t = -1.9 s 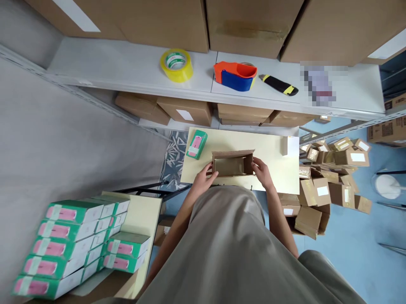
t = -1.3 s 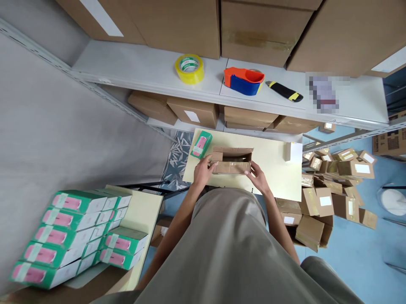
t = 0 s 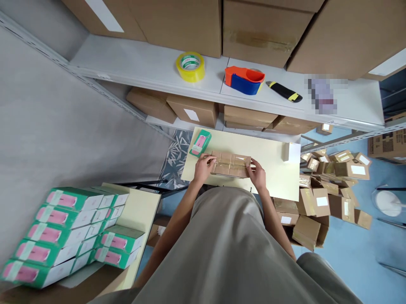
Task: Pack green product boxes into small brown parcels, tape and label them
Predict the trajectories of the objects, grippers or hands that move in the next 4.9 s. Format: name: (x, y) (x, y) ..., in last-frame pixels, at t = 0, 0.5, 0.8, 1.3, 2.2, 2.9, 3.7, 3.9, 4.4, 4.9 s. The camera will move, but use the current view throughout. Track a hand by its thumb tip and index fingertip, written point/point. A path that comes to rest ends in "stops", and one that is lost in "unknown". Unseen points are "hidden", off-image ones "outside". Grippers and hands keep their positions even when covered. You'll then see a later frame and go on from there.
small brown cardboard box: (230, 165) (231, 163) (229, 160) (228, 167) (229, 152) stops
orange and blue tape dispenser: (244, 80) (244, 80) (244, 80) (244, 80) (244, 80) (237, 123) (235, 154) (230, 160) (228, 166) (239, 164)
left hand: (215, 160)/(216, 158) (215, 157)/(218, 157) (213, 155)/(217, 154) (215, 162)/(216, 163) (224, 138)/(219, 135) (226, 139)/(225, 137) (230, 167)/(226, 166) (218, 150)/(220, 152) (223, 152)/(220, 155) (214, 149)/(211, 154)
right hand: (247, 164)/(249, 158) (250, 160)/(237, 160) (249, 158)/(239, 158) (246, 166)/(242, 168) (254, 132)/(254, 132) (232, 130)/(236, 131) (228, 160)/(231, 164) (224, 167)/(228, 165) (227, 170)/(232, 172) (235, 166)/(247, 171)

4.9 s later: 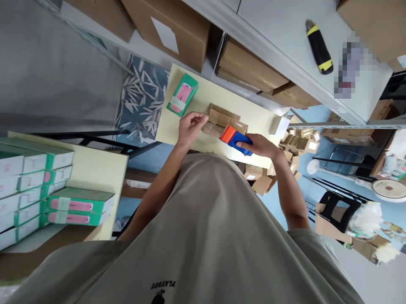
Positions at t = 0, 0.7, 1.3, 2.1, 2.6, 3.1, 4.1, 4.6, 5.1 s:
small brown cardboard box: (223, 123) (223, 123) (226, 119) (239, 126) (240, 127) (241, 127) (229, 121) (227, 122) (221, 128)
orange and blue tape dispenser: (237, 140) (230, 131) (229, 130) (264, 143) (253, 136) (256, 140) stops
right hand: (234, 144)/(242, 148) (226, 135)/(238, 135) (226, 132)/(232, 132) (260, 146)/(268, 147) (246, 137)/(246, 136) (251, 137)/(251, 135) (232, 139)/(234, 137) unknown

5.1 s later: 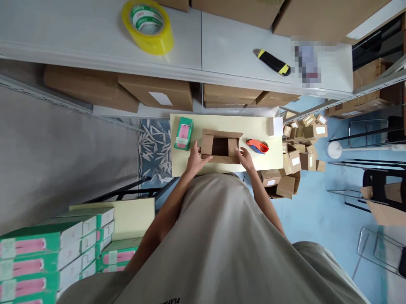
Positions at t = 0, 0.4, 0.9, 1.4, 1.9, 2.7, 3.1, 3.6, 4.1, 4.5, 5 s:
small brown cardboard box: (220, 146) (221, 143) (223, 140) (224, 139) (222, 140) (212, 169) (151, 238) (122, 276) (119, 268) (114, 271) outside
left hand: (212, 154)/(200, 142) (207, 149)/(198, 141) (202, 146)/(199, 143) (204, 144)/(197, 141) (207, 144)/(202, 141) (199, 189)/(195, 187) (135, 281)/(136, 268) outside unknown

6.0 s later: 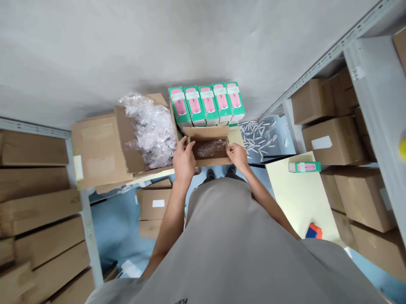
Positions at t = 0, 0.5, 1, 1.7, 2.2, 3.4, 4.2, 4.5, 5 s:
small brown cardboard box: (209, 146) (249, 162) (303, 195) (307, 204) (318, 209) (309, 204) (304, 201) (307, 202) (280, 168)
green and pink product box: (305, 167) (305, 167) (305, 167) (304, 167) (301, 166) (290, 196) (210, 142) stops
left hand: (190, 151)/(194, 141) (230, 154)/(237, 148) (292, 180)/(296, 181) (307, 177)/(310, 168) (306, 180)/(305, 173) (301, 193)/(313, 195) (305, 186)/(306, 179) (298, 186)/(296, 186) (263, 164)/(258, 164)
right hand: (226, 149)/(226, 149) (261, 177)/(260, 176) (301, 211)/(300, 211) (310, 220)/(308, 220) (328, 226)/(320, 225) (306, 219)/(318, 214) (305, 219)/(306, 218) (310, 219)/(306, 216) (293, 183)/(291, 180)

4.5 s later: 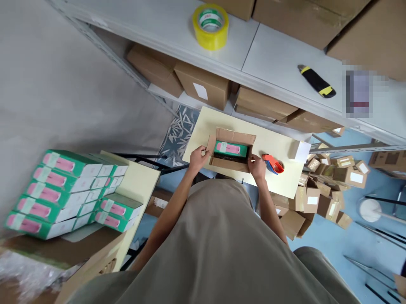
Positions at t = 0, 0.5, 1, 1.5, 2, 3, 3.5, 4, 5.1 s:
small brown cardboard box: (232, 150) (157, 172) (86, 228) (98, 217) (88, 226) (66, 235) stops
long clear bubble wrap piece: hidden hidden hidden (17, 283) outside (64, 232) (66, 235) (67, 232) (100, 215)
left hand: (208, 151)/(207, 153) (131, 193)/(134, 194) (63, 265)/(69, 262) (33, 291)/(20, 286) outside (43, 260)/(39, 248) (34, 256)/(54, 246) (43, 259)/(52, 252) (93, 233)/(101, 222)
right hand: (249, 159)/(247, 158) (189, 164)/(190, 159) (122, 197)/(124, 191) (115, 200)/(117, 194) (101, 206)/(110, 197) (65, 214)/(77, 204) (62, 213)/(82, 200) (71, 205)/(90, 202) (107, 207)/(110, 203)

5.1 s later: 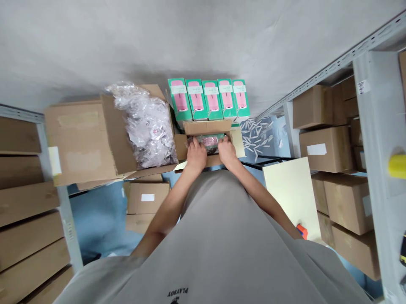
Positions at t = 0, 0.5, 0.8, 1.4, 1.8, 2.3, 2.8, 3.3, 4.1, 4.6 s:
small brown cardboard box: (209, 142) (209, 142) (208, 141) (254, 166) (290, 197) (307, 210) (318, 217) (313, 212) (313, 215) (309, 212)
long clear bubble wrap piece: (211, 144) (211, 143) (246, 176) (246, 176) (246, 176) (246, 176) (246, 176) (246, 176) hidden hidden
left hand: (201, 150)/(203, 146) (203, 145)/(202, 142) (206, 150)/(205, 142) (240, 158)/(240, 143) (277, 180)/(274, 180) (296, 192)/(292, 193) (299, 209)/(303, 201) (295, 200)/(302, 193) (300, 196)/(307, 194) (298, 195)/(298, 196)
right hand: (221, 145)/(218, 142) (216, 145)/(219, 143) (229, 143)/(232, 138) (263, 178)/(259, 180) (287, 211)/(282, 210) (300, 218)/(294, 216) (317, 234)/(307, 228) (299, 222)/(302, 217) (311, 222)/(311, 219) (304, 229)/(301, 228)

